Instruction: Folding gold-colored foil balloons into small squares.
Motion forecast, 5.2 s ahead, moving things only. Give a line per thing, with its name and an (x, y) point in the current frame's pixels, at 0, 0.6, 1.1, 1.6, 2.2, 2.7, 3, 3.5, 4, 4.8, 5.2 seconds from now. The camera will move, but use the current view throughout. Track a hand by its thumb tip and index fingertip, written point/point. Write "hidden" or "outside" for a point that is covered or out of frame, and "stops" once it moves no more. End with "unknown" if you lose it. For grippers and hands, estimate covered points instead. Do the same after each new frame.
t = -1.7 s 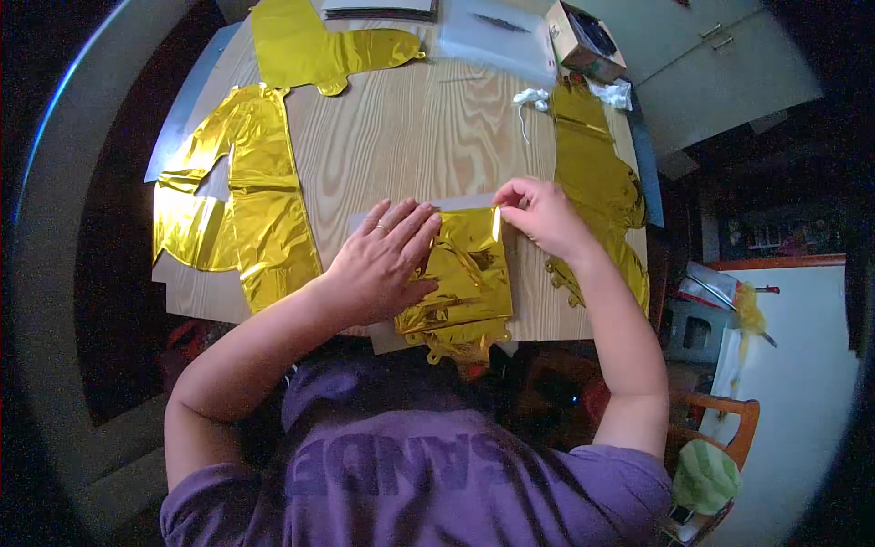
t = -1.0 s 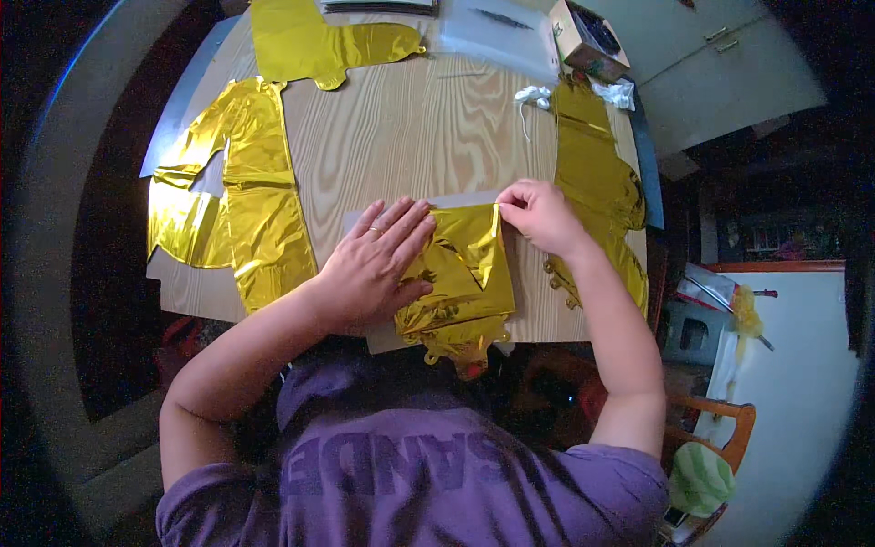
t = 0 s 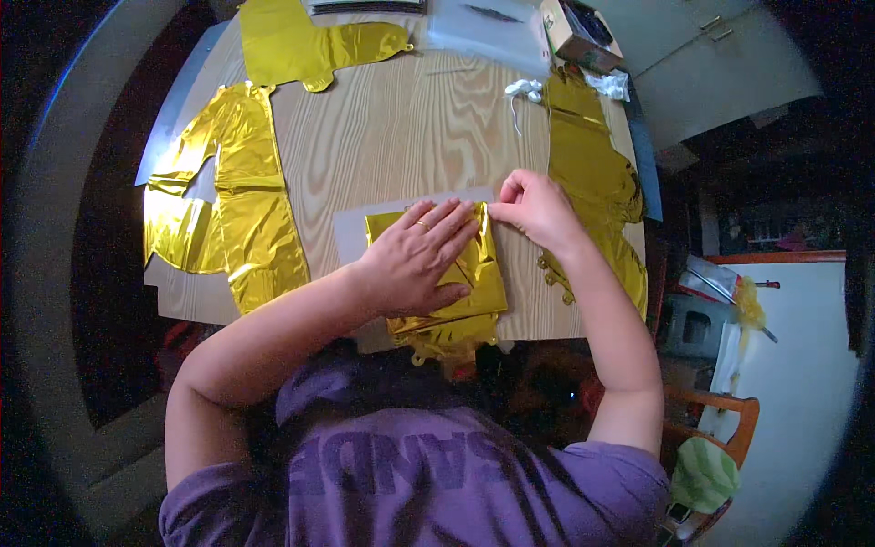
folded gold foil balloon: (437, 273) (433, 274) (433, 274) (434, 276) (422, 277) (422, 273) (423, 273) (417, 275) (411, 275) (407, 278) (404, 280)
left hand: (461, 289)/(478, 220) (470, 285)/(480, 218) (471, 288)/(485, 223) (464, 279)/(477, 220) (350, 225)/(354, 207) (352, 222)/(358, 215) (353, 222)/(350, 226) (349, 221)/(351, 234) (348, 223)/(339, 243) (378, 273)/(372, 225) (385, 305)/(375, 226)
right hand: (491, 210)/(508, 203) (506, 220)/(507, 205) (511, 221)/(492, 206) (462, 260)/(480, 195) (439, 271)/(456, 196) unknown

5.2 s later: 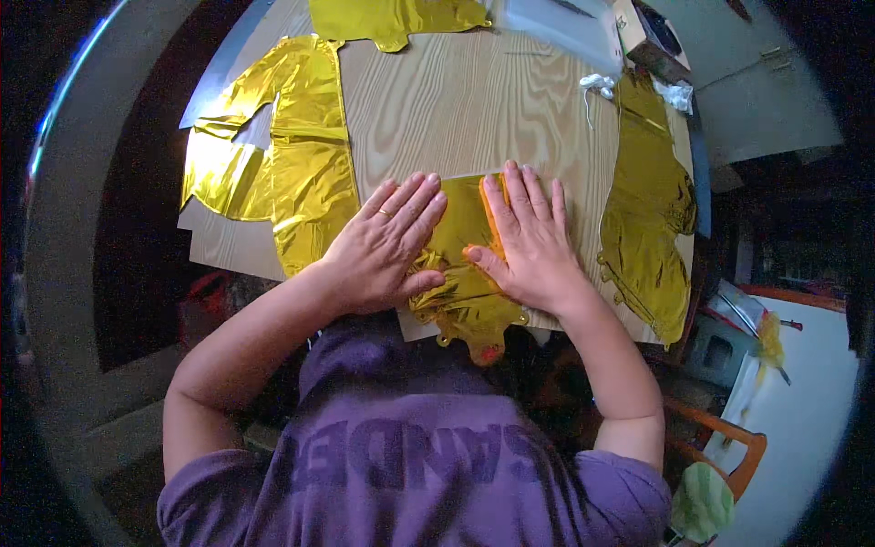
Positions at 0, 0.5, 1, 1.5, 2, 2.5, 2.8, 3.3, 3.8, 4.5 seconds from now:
folded gold foil balloon: (462, 253) (463, 252) (456, 254) (455, 255) (471, 256) (488, 228) (480, 227) (494, 226) (489, 226) (487, 224)
white backing sheet: (461, 249) (461, 249) (461, 249) (461, 249) (476, 248) (491, 218) stops
left hand: (439, 277)/(439, 195) (440, 282)/(438, 192) (424, 297)/(418, 192) (416, 257)/(418, 188) (434, 273)/(422, 188) (485, 232)/(481, 160) (472, 234)/(460, 155) (472, 229)/(465, 151) (469, 234)/(467, 159) (429, 261)/(456, 239)

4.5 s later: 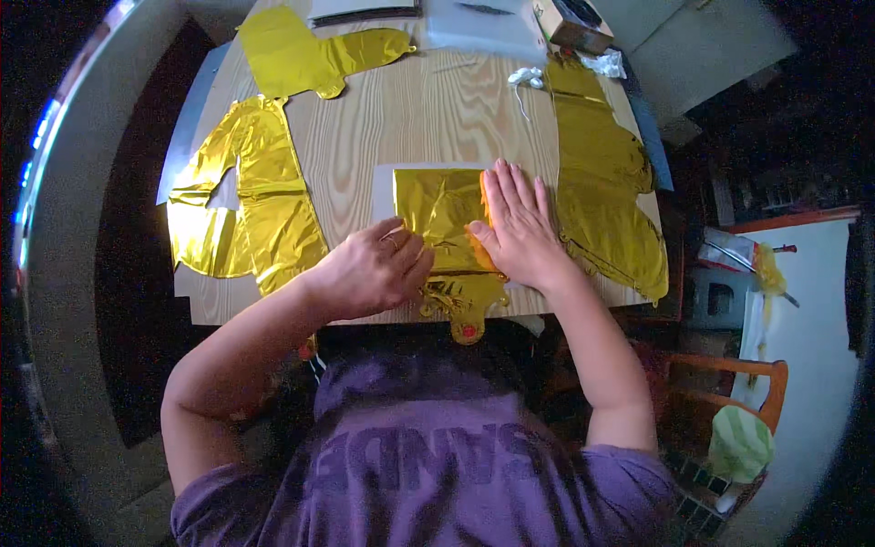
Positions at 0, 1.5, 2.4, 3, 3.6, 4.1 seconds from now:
folded gold foil balloon: (450, 232) (461, 189) (460, 195) (464, 186) (463, 188) (456, 206)
small white ribbon coil: (520, 77) (520, 77) (536, 82) (509, 204) hidden hidden
left hand: (405, 279)/(424, 254) (407, 178)/(414, 163) (408, 225)/(419, 202) (406, 180)/(410, 171) (406, 188)/(411, 175) (410, 244)/(433, 197)
right hand: (474, 223)/(493, 169) (483, 198)/(496, 181) (537, 92)/(546, 92) (517, 222)/(520, 217) (495, 231)/(493, 210) (508, 198)/(502, 171)

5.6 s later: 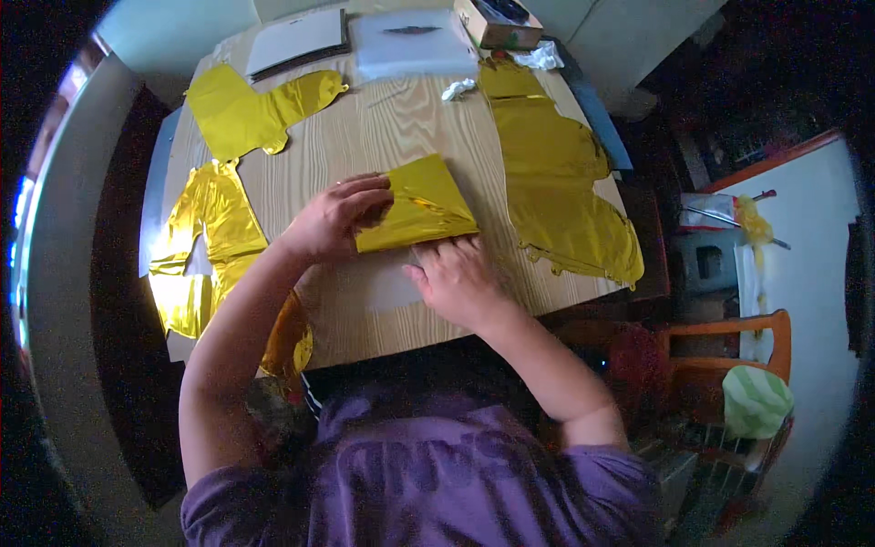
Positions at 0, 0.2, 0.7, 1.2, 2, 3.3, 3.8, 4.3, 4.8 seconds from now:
folded gold foil balloon: (413, 204) (414, 201) (412, 205) (411, 215) (403, 224) (400, 233) (418, 248) stops
left hand: (370, 228)/(388, 190) (367, 225)/(385, 187) (367, 222)/(388, 192) (375, 225)/(392, 199) (372, 228)/(394, 189) (416, 251)/(390, 185) (441, 255)/(406, 191) (426, 248)/(400, 191) (416, 245)/(395, 190)
right hand: (409, 275)/(420, 241) (394, 272)/(400, 233) (390, 271)/(399, 235) (412, 325)/(405, 286) (452, 253)/(437, 230) (447, 194)/(453, 204) (478, 205)/(487, 200) (467, 254)/(474, 197) (445, 254)/(455, 194)

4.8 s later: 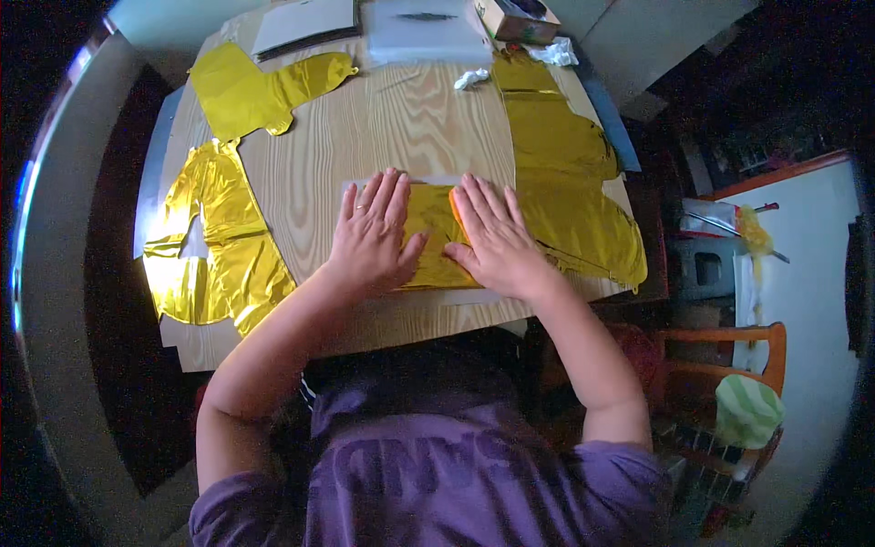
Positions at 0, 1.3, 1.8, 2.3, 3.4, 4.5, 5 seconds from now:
folded gold foil balloon: (425, 237) (417, 240) (414, 241) (422, 237) (417, 242) (417, 218) (412, 220)
left hand: (419, 235)/(399, 179) (423, 256)/(395, 192) (405, 257)/(378, 191) (402, 261)/(384, 191) (368, 295)/(392, 266) (348, 193)/(363, 185) (351, 195)/(366, 186)

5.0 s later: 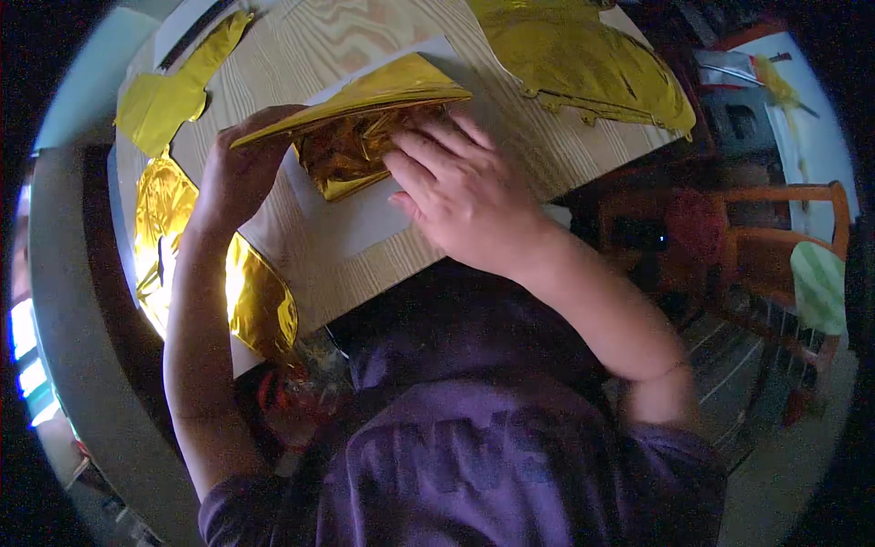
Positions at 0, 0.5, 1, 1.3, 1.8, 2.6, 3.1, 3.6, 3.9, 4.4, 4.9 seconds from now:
folded gold foil balloon: (366, 123) (370, 118) (372, 117) (372, 116) (369, 116) (377, 125) (381, 131) (378, 141) (374, 145) (378, 148) (384, 146)
left hand: (286, 131)/(302, 113) (294, 127)/(310, 109) (297, 129)/(315, 108) (297, 132)/(313, 108) (293, 131)/(307, 110) (328, 166)/(324, 105) (321, 157)/(327, 109) (322, 163)/(330, 118) (321, 166)/(335, 124) (366, 177)/(353, 103) (408, 175)/(368, 90)
right hand: (399, 200)/(394, 156) (387, 211)/(369, 156) (385, 222)/(362, 172) (375, 217)/(366, 160) (360, 203)/(357, 158) (344, 200)/(352, 163) (446, 249)/(430, 210) (435, 175)/(415, 142) (420, 164)/(398, 111) (411, 129)/(416, 65) (476, 68)/(456, 48)

